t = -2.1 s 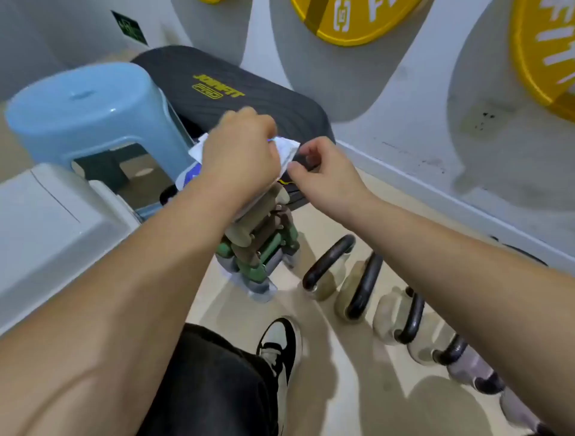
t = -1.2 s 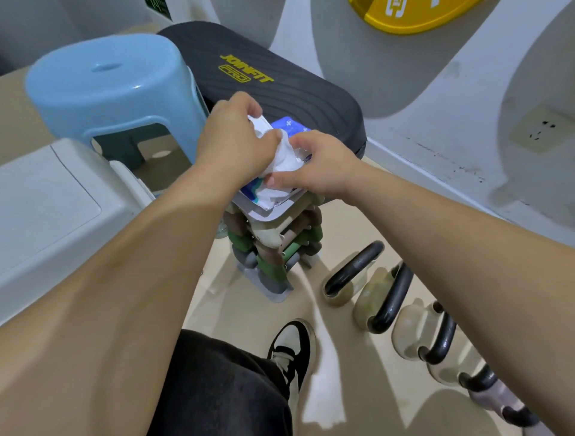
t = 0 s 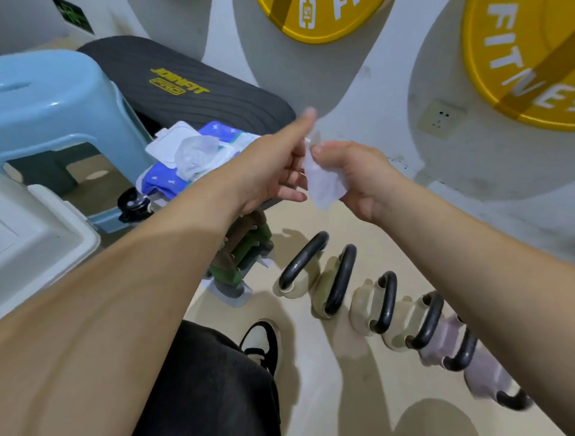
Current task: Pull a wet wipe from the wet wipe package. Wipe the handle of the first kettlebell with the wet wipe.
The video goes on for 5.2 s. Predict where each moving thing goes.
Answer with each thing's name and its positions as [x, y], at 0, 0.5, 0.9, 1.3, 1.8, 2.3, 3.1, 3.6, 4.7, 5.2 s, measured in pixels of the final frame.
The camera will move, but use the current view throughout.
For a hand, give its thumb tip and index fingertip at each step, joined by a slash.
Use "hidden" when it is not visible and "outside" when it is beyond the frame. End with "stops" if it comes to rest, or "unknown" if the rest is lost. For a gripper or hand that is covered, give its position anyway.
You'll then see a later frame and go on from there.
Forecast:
white wet wipe: [323, 178] [367, 196] [323, 213] [324, 218] [318, 250] [310, 256] [302, 262] [311, 258] [313, 261] [326, 237]
left hand: [329, 133]/[328, 164] [365, 172]/[366, 177] [321, 198]/[322, 207] [315, 229]/[317, 228] [318, 244]/[313, 250] [309, 260]/[301, 242] [299, 268]/[293, 252] [309, 258]/[310, 251] [314, 245]/[304, 241] [313, 242]/[313, 230]
right hand: [315, 158]/[314, 155] [387, 209]/[390, 203] [347, 224]/[350, 228] [340, 233]/[337, 232] [345, 241]/[329, 239] [346, 243]/[328, 237] [341, 244]/[325, 235] [326, 236]/[325, 240] [307, 237]/[327, 237] [336, 233]/[329, 232]

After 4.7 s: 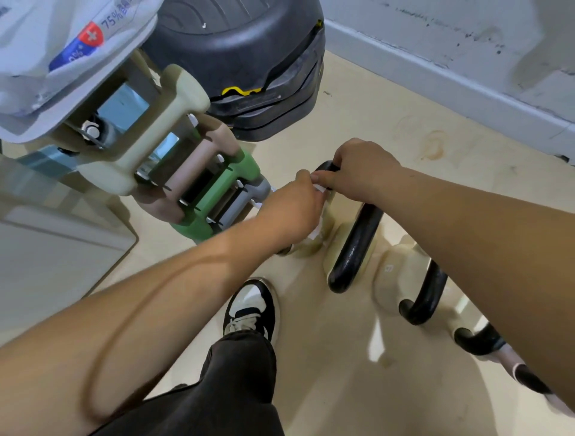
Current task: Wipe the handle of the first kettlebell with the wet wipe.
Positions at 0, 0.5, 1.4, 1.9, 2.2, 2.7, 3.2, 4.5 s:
white wet wipe: [318, 211] [343, 173] [339, 175] [337, 176] [333, 187] [315, 207] [296, 222] [278, 184]
cream kettlebell with black handle, marked 8: [314, 232] [313, 229] [313, 232] [317, 229] [311, 225] [314, 230] [310, 229] [296, 213]
left hand: [320, 186]/[307, 181] [321, 182]/[324, 164] [329, 183]/[333, 179] [355, 172]/[341, 167] [335, 177]/[341, 181] [313, 192]/[313, 190] [297, 220]/[292, 200] [275, 190]/[270, 170]
right hand: [307, 173]/[342, 174] [356, 166]/[347, 165] [378, 175]/[365, 177] [367, 163]/[357, 161] [360, 159]/[352, 165] [312, 179]/[313, 165] [309, 180]/[312, 167] [301, 164]/[300, 165]

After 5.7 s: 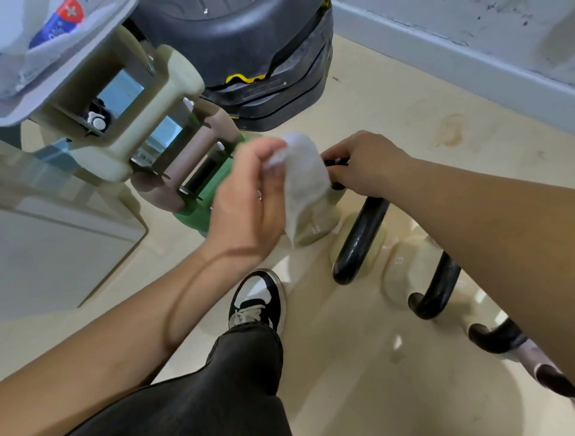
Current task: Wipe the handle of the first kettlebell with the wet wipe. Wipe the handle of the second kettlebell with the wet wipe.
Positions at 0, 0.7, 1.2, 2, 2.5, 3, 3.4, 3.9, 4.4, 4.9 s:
white wet wipe: [303, 180] [306, 204] [314, 184] [367, 154] [323, 178] [288, 196] [308, 187] [330, 212] [377, 245] [359, 239]
cream kettlebell with black handle, marked 8: [315, 218] [317, 214] [321, 211] [316, 229] [316, 225] [311, 214] [315, 217] [305, 211] stops
left hand: [268, 158]/[273, 147] [301, 177]/[297, 195] [313, 187]/[312, 159] [375, 169]/[355, 185] [342, 177]/[345, 168] [297, 205]/[288, 190] [306, 205]/[291, 191] [375, 162]/[356, 184] [369, 235]/[373, 229] [343, 237]/[356, 231]
right hand: [318, 173]/[316, 162] [318, 175]/[321, 156] [369, 166]/[337, 161] [388, 158]/[376, 160] [386, 158]/[371, 158] [333, 176]/[326, 162] [352, 168]/[349, 153] [370, 126]/[354, 194] [389, 203]/[388, 220] [384, 210]/[393, 190]

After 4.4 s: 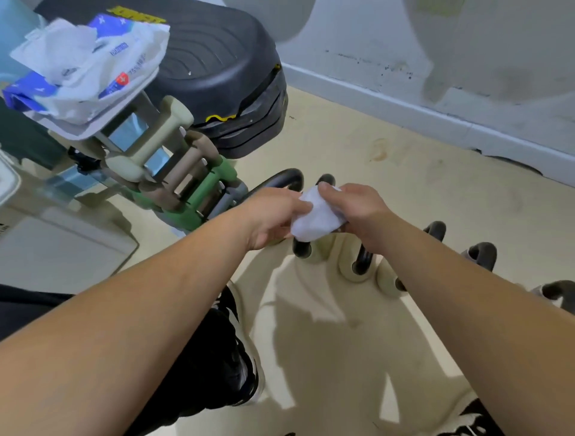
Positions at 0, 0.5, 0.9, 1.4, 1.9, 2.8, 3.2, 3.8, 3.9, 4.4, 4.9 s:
white wet wipe: [316, 216] [307, 217] [310, 203] [310, 215] [306, 218] [313, 199] [312, 172] [314, 174] [315, 175] [318, 179] [319, 185]
cream kettlebell with black handle: [312, 245] [312, 245] [316, 235] [321, 210] [320, 211] [319, 210] [318, 228] [317, 234] [318, 229] [322, 234] [323, 226]
left hand: [308, 207]/[313, 205] [296, 217]/[304, 211] [303, 260]/[303, 251] [296, 259]/[296, 256] [295, 259]/[291, 259] [316, 249]/[302, 260] [317, 249]/[298, 260] [318, 248]/[303, 259] [318, 247]/[304, 258] [317, 255]/[300, 260] [308, 246]/[300, 249]
right hand: [318, 185]/[323, 201] [320, 194]/[326, 183] [312, 185]/[310, 192] [294, 224]/[312, 215] [296, 227]/[328, 206] [307, 207]/[333, 191] [308, 187]/[315, 180] [301, 191]/[308, 185] [302, 187]/[307, 188] [317, 196]/[324, 184] [325, 187]/[331, 189]

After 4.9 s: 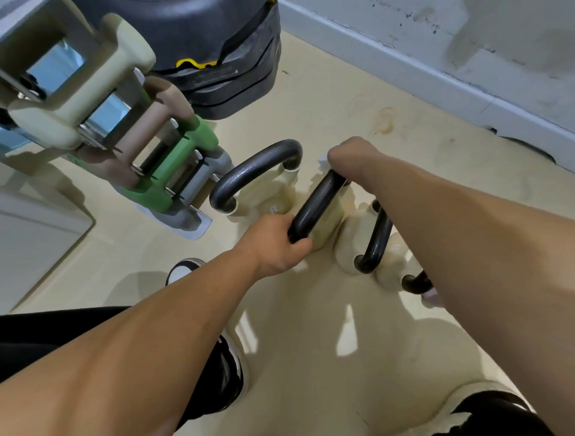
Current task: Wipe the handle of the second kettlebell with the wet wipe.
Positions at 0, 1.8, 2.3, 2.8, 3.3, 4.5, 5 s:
white wet wipe: [323, 163] [322, 187] [320, 203] [305, 223] [301, 230] [297, 222] [300, 221]
cream kettlebell with black handle: [319, 209] [314, 214] [325, 196] [313, 224] [321, 203] [325, 198] [325, 196]
left hand: [307, 239]/[297, 241] [321, 245]/[302, 245] [310, 256]/[305, 238] [293, 251]/[291, 229] [272, 263]/[272, 231] [272, 257]/[277, 232] [274, 251]/[279, 228]
right hand: [329, 165]/[338, 169] [318, 176]/[334, 160] [294, 206]/[344, 184] [301, 181]/[331, 175] [290, 237]/[325, 202] [298, 212]/[312, 207] [293, 226]/[320, 207]

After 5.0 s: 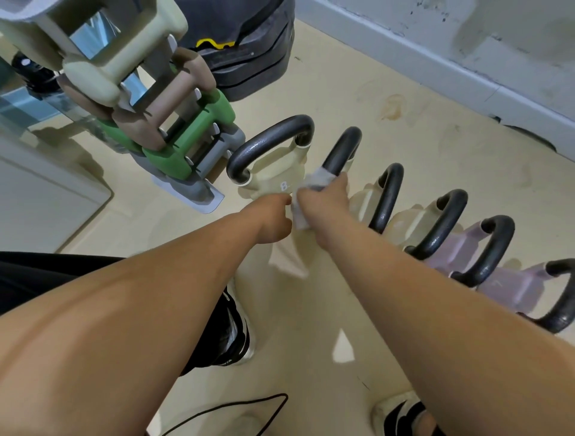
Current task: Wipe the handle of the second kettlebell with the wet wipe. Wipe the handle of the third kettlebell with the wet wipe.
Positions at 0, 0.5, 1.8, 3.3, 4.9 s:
white wet wipe: [310, 191] [314, 175] [351, 150] [329, 185] [397, 191]
cream kettlebell with black handle: [334, 168] [328, 194] [328, 194] [337, 171] [340, 179]
left hand: [284, 220]/[289, 201] [293, 187]/[298, 178] [359, 141]/[381, 141] [332, 191]/[322, 178] [386, 205]/[374, 183]
right hand: [304, 193]/[329, 179] [318, 158]/[335, 165] [359, 142]/[353, 131] [374, 143]/[356, 137] [423, 127]/[395, 159]

